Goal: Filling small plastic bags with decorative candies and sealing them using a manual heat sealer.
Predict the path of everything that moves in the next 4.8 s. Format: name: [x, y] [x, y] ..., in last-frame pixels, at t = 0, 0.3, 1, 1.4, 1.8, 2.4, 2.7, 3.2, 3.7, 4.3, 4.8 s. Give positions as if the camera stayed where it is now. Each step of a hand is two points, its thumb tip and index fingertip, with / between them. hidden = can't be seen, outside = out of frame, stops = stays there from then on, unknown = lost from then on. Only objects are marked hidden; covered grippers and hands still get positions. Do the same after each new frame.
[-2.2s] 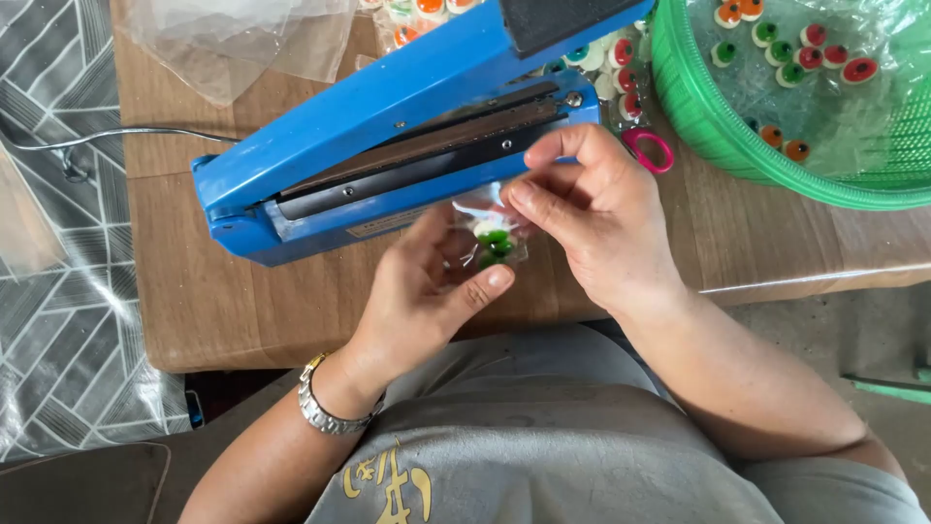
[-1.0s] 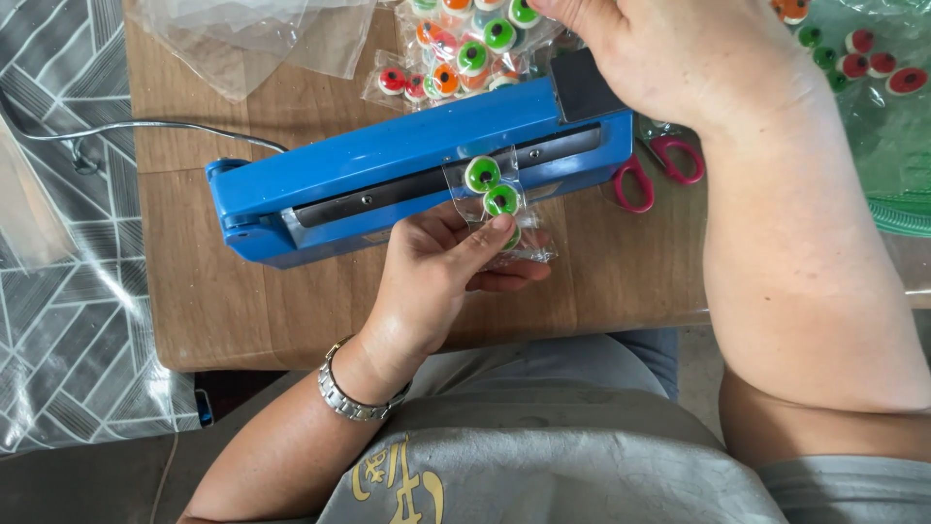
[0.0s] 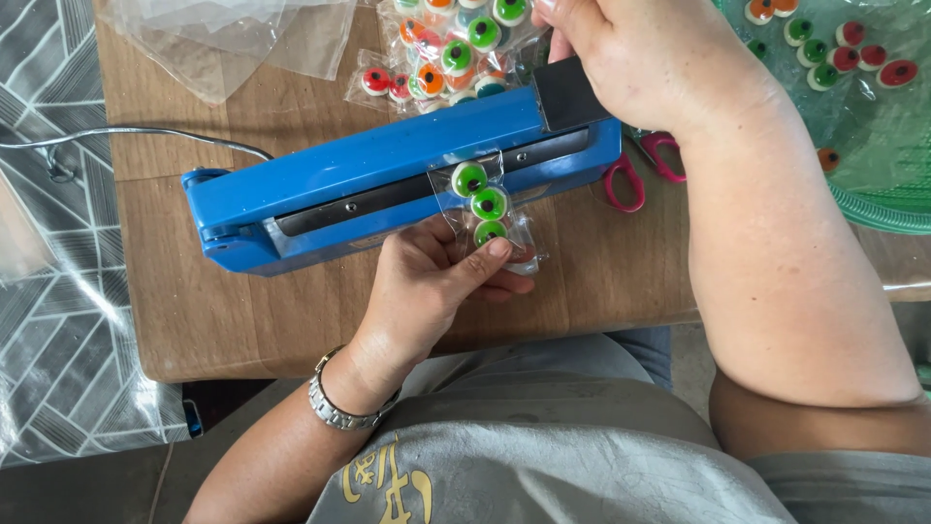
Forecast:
blue heat sealer with black-handled lever: [404, 176] [404, 178] [405, 175] [406, 172] [409, 161] [415, 141] stops
small clear bag of three green eyeball candies: [489, 205] [489, 205] [489, 204] [489, 204] [489, 207] [482, 209] [471, 211] [488, 210] [490, 209] [494, 213] [527, 267]
left hand: [505, 243]/[514, 240] [502, 242]/[514, 236] [500, 238]/[512, 235] [501, 238]/[514, 235] [501, 240]/[516, 244] [496, 238]/[508, 242] [497, 241]/[487, 265] [493, 238]/[507, 243] [496, 235]/[508, 224] [494, 240]/[509, 235] [547, 312]/[516, 279]
right hand: outside/[562, 45] outside/[570, 42] outside/[554, 25] outside/[563, 17] unknown

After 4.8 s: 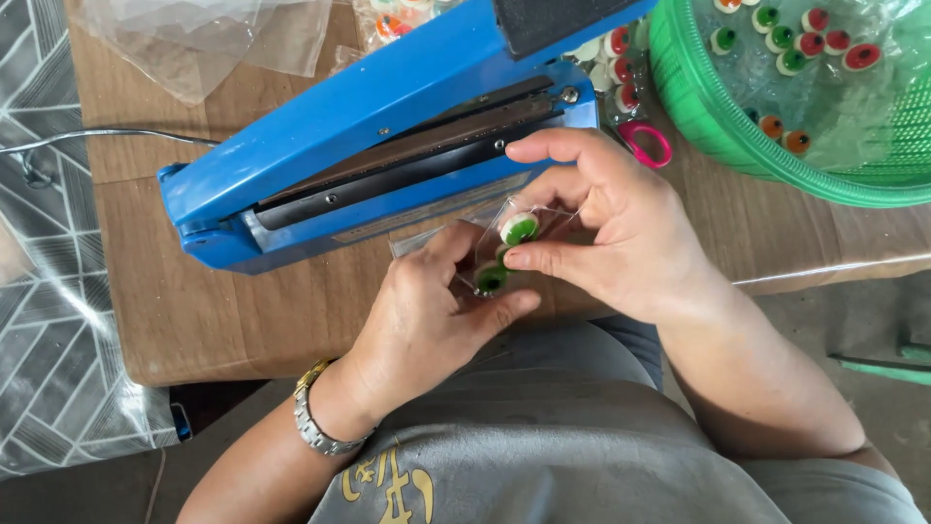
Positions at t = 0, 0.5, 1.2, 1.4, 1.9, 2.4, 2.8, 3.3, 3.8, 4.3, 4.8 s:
small clear bag of three green eyeball candies: [506, 253] [494, 256] [502, 257] [510, 261] [513, 260] [522, 254] [504, 261] [603, 193] hidden hidden hidden
small clear plastic bag: [436, 240] [436, 240] [436, 240] [436, 240] [436, 240] [436, 240] [436, 240] [436, 240] [477, 244] [482, 239] [571, 251]
left hand: [527, 297]/[497, 266] [505, 279]/[477, 276] [498, 294]/[479, 249] [503, 289]/[491, 271] [499, 269]/[488, 264] [521, 293]/[487, 237] [521, 288]/[497, 235] [494, 290]/[486, 248] [461, 254]/[449, 248] [462, 251]/[463, 253] [399, 232]/[419, 232]
right hand: [507, 264]/[512, 154] [507, 259]/[514, 180] [516, 261]/[518, 178] [519, 265]/[520, 178] [517, 262]/[519, 184] [529, 250]/[530, 167] [520, 258]/[520, 177] [644, 164]/[657, 93] [677, 41]/[692, 60] [548, 240]/[544, 209] [607, 209]/[614, 204]

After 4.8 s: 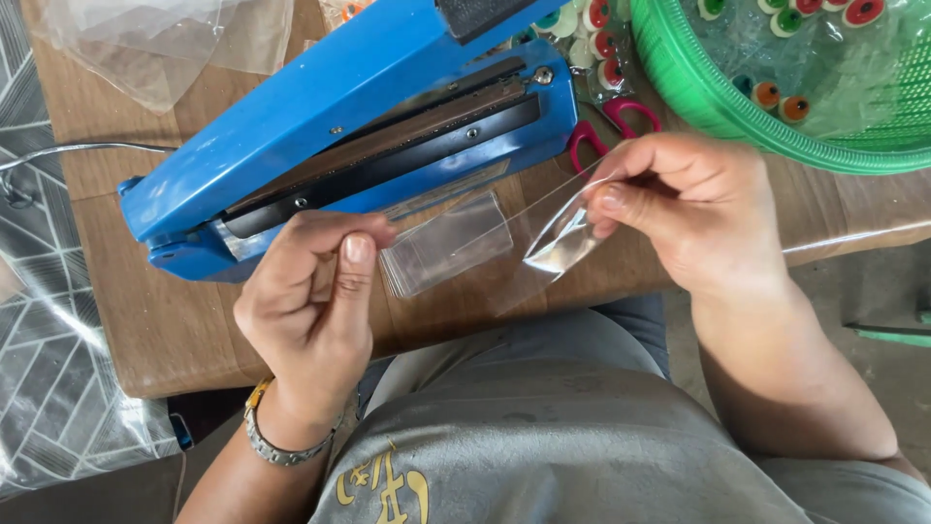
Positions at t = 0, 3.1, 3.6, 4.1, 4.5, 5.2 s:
blue heat sealer with black-handled lever: [354, 128] [366, 166] [357, 165] [342, 144] [352, 135] [352, 135]
small clear plastic bag: [553, 245] [420, 198] [425, 200] [422, 210] [394, 202] [438, 220]
left hand: [364, 238]/[388, 236] [452, 246]/[465, 205] [447, 248]/[465, 209] [453, 250]/[478, 225] [444, 240]/[479, 231] [486, 281]/[486, 258]
right hand: [590, 198]/[597, 192] outside outside/[511, 9] outside [428, 260]/[418, 120] [502, 235]/[509, 239]

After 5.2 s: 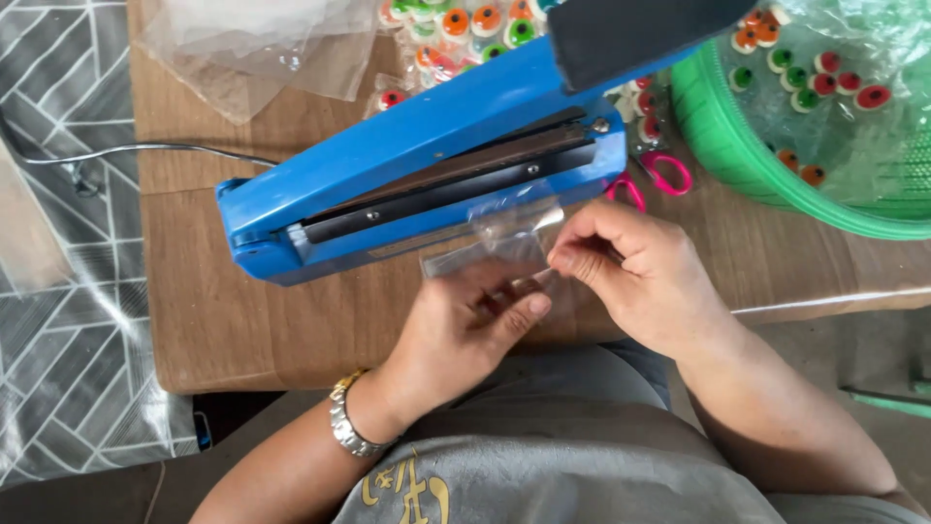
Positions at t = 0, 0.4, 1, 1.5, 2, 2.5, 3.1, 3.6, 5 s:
small clear plastic bag: [516, 233] [586, 283] [631, 285] [636, 278] [602, 263] [623, 256] [624, 257] [613, 263] [633, 231]
red eyeball candy: [871, 98] [871, 98] [871, 98] [871, 98] [855, 102] [816, 123] [650, 210] [633, 226] [661, 197]
left hand: [539, 296]/[537, 276] [560, 262]/[558, 254] [625, 288]/[622, 273] [636, 258]/[650, 253] [604, 251]/[613, 248] [624, 238]/[620, 255] [630, 237]/[640, 228] [628, 248]/[636, 216] [612, 262]/[632, 233]
right hand: [551, 257]/[558, 261] [614, 270]/[623, 272] [642, 273]/[659, 265] [698, 220]/[703, 205] [858, 109]/[859, 91] [803, 129]/[834, 102] [664, 209]/[673, 199] [645, 230]/[654, 207] [672, 177]/[673, 191]

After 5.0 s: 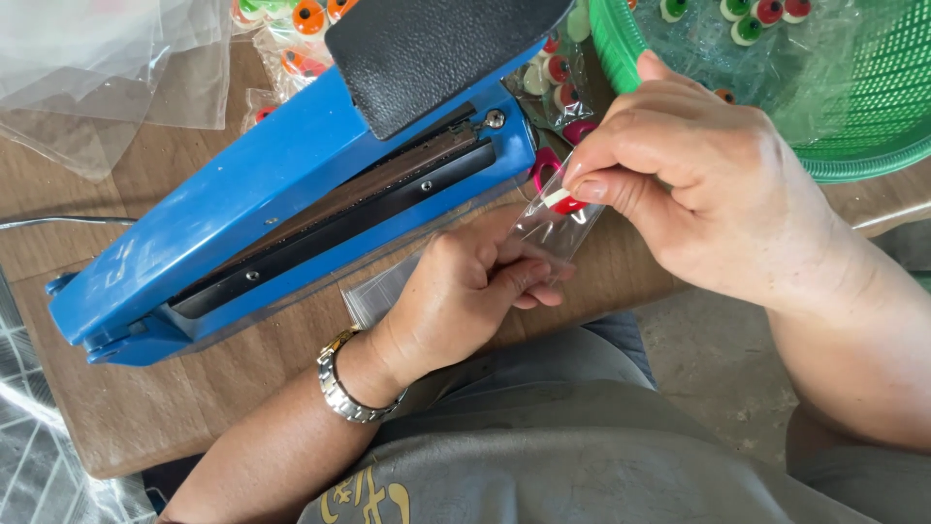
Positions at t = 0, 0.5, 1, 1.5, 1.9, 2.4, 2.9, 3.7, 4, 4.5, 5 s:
small clear plastic bag: [550, 233] [536, 238] [514, 243] [513, 275] [512, 308] [519, 271] [534, 284] [525, 298] [529, 295] [526, 278] [546, 248]
red eyeball candy: [566, 199] [551, 208] [531, 217] [535, 250] [531, 292] [538, 273] [537, 281] [520, 301] [519, 303] [520, 312] [531, 280]
left hand: [539, 264]/[557, 227] [542, 258]/[553, 190] [546, 253]/[541, 187] [502, 225]/[541, 210] [516, 248]/[515, 254] [531, 289]/[554, 247] [543, 270]/[553, 273] [547, 282]/[543, 254] [554, 281]/[540, 243] [557, 291]/[520, 296] [560, 307]/[564, 278]
right hand: [575, 173]/[578, 189] [553, 203]/[561, 211] [545, 219]/[544, 218] [546, 264]/[546, 252] [542, 297]/[528, 278] [542, 266]/[523, 258] [539, 258]/[525, 257] [531, 224]/[519, 255] [537, 218]/[526, 252] [542, 207]/[537, 244] [559, 212]/[569, 226]

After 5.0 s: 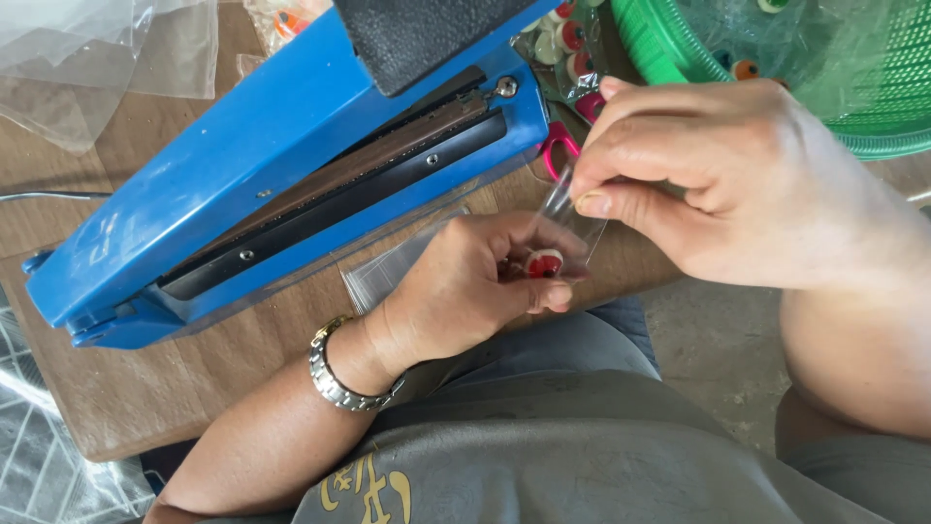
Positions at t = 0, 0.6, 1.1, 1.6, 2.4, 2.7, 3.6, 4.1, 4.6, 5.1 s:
small clear plastic bag: [561, 230] [563, 199] [570, 205] [581, 221] [559, 212] [565, 211] [580, 204] [588, 215] [591, 228] [591, 230]
red eyeball candy: [544, 263] [538, 245] [540, 246] [547, 259] [542, 253] [544, 260] [543, 252] [548, 259] [551, 265] [553, 268]
red eyeball candy: outside outside [771, 38] [644, 166] [572, 205] [571, 222] [568, 219] [574, 232] [577, 239] [581, 244]
red eyeball candy: hidden outside outside hidden hidden hidden hidden [630, 157] [634, 178] [615, 185]
left hand: [573, 293]/[579, 262] [553, 269]/[571, 220] [549, 268]/[574, 223] [563, 290]/[587, 223] [562, 281]/[576, 227] [572, 287]/[581, 235] [572, 277]/[571, 254] [567, 285]/[591, 246] [574, 294]/[599, 219] [575, 296]/[609, 220]
right hand: [579, 191]/[589, 206] outside unknown

